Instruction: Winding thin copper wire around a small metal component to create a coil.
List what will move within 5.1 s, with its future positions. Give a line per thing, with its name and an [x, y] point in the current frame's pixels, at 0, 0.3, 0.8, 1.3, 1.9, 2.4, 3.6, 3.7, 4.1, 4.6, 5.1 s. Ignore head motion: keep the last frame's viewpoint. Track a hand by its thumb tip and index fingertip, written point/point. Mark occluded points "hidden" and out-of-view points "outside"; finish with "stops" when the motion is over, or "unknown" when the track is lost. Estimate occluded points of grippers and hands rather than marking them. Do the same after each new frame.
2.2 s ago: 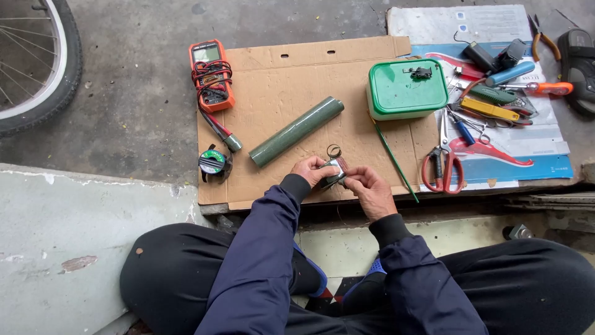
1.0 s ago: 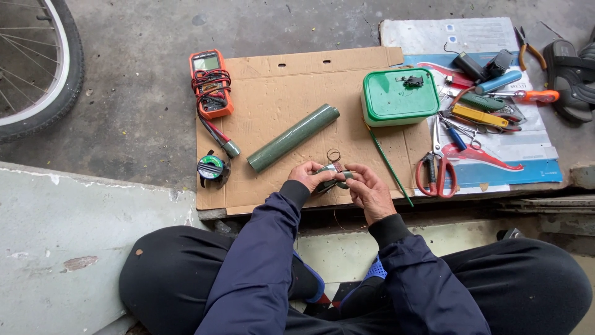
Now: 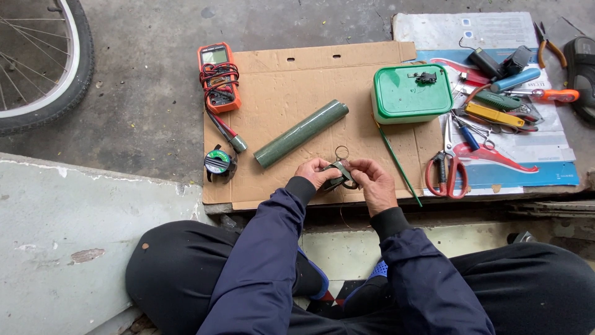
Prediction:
curled green insulating film strip: [345, 173] [344, 174] [346, 179] [346, 178] [344, 172] [344, 169] [343, 166] [342, 166] [341, 157] [335, 141] [340, 135]
right hand: [351, 172]/[351, 162] [345, 173]/[349, 169] [347, 173]/[352, 175] [348, 174]/[352, 182] [348, 173]/[356, 182] [347, 170]/[355, 181] [346, 167]/[354, 179] [345, 167]/[354, 179] [346, 157]/[343, 144] [338, 120]/[338, 124] [352, 103]/[355, 114]

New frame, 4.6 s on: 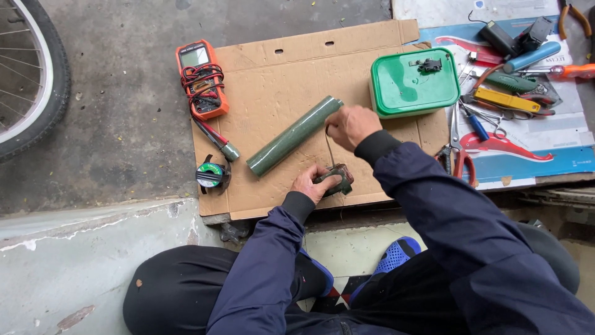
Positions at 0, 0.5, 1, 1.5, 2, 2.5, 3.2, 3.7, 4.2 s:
curled green insulating film strip: [329, 149] [333, 147] [330, 141] [330, 168] [350, 168] [334, 157] [336, 171] [340, 176] [338, 178]
right hand: [331, 127]/[331, 130] [345, 112]/[348, 122] [354, 109]/[356, 110] [326, 160]/[335, 161] [334, 155]/[339, 160] [336, 148]/[340, 152] [339, 169]/[342, 184] [339, 177]/[340, 192] [338, 181]/[339, 195]

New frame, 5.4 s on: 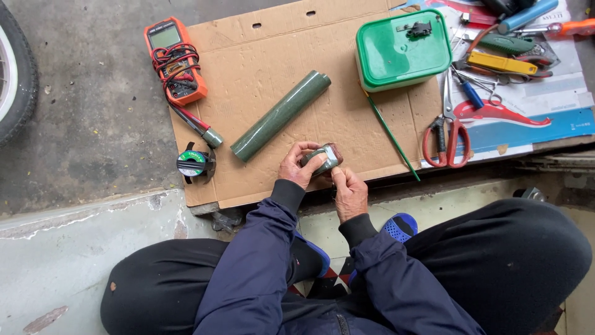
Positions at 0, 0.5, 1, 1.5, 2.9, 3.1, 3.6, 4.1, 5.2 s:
curled green insulating film strip: [332, 160] [329, 161] [328, 162] [329, 160] [328, 178] [328, 181] [329, 170] [330, 181] [329, 168]
left hand: [324, 156]/[316, 145] [323, 157]/[315, 150] [329, 170]/[317, 146] [327, 162]/[321, 143] stops
right hand: [333, 169]/[330, 182] [328, 170]/[325, 183] [327, 169]/[326, 184] [329, 169]/[327, 183] [318, 173]/[325, 188] [319, 174]/[326, 188] [323, 178]/[329, 174] [341, 165]/[329, 171] [334, 170]/[330, 175]

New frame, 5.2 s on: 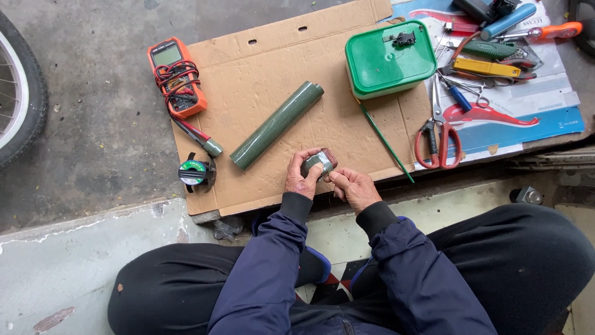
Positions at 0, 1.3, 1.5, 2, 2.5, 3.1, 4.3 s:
left hand: [324, 166]/[318, 152] [327, 164]/[320, 149] [325, 163]/[318, 149] [324, 164]/[316, 150] [323, 162]/[316, 149] [324, 172]/[311, 152] [321, 175]/[304, 157]
right hand: [332, 173]/[328, 178] [328, 171]/[322, 172] [328, 172]/[321, 171] [326, 172]/[320, 174] [326, 173]/[320, 174] [326, 171]/[318, 172] [321, 183]/[320, 180]

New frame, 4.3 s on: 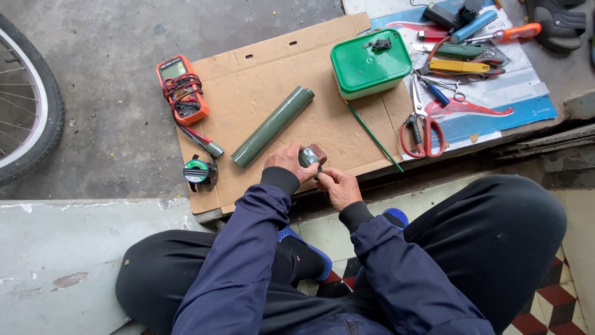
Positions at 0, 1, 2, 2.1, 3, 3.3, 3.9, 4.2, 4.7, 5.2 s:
curled green insulating film strip: [318, 172] [320, 169] hidden hidden [306, 149] [306, 145] [300, 134] [304, 134] [311, 152] [314, 155]
right hand: [318, 176]/[317, 173] [327, 163]/[326, 163] [297, 152]/[298, 153] [296, 152]/[297, 154] [307, 146]/[314, 143] [314, 139]/[316, 144] [298, 116]/[299, 121] [307, 121]/[305, 128] [318, 148]/[317, 157] [319, 156]/[320, 166]

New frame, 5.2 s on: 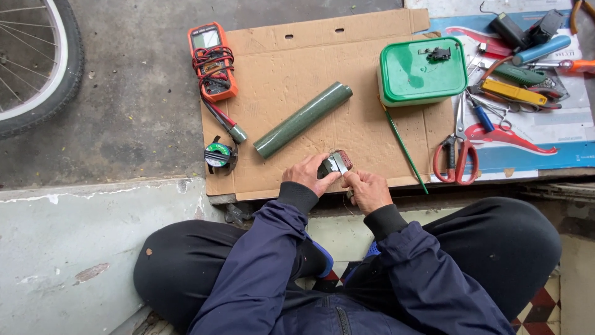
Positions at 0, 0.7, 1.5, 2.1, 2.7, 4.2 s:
curled green insulating film strip: [343, 167] [346, 183] [341, 164] [340, 172] [339, 180] hidden
right hand: [348, 170]/[347, 180] [345, 170]/[344, 183] [342, 170]/[335, 178] [341, 175]/[336, 188] [359, 184]/[358, 181] [340, 171]/[338, 174]

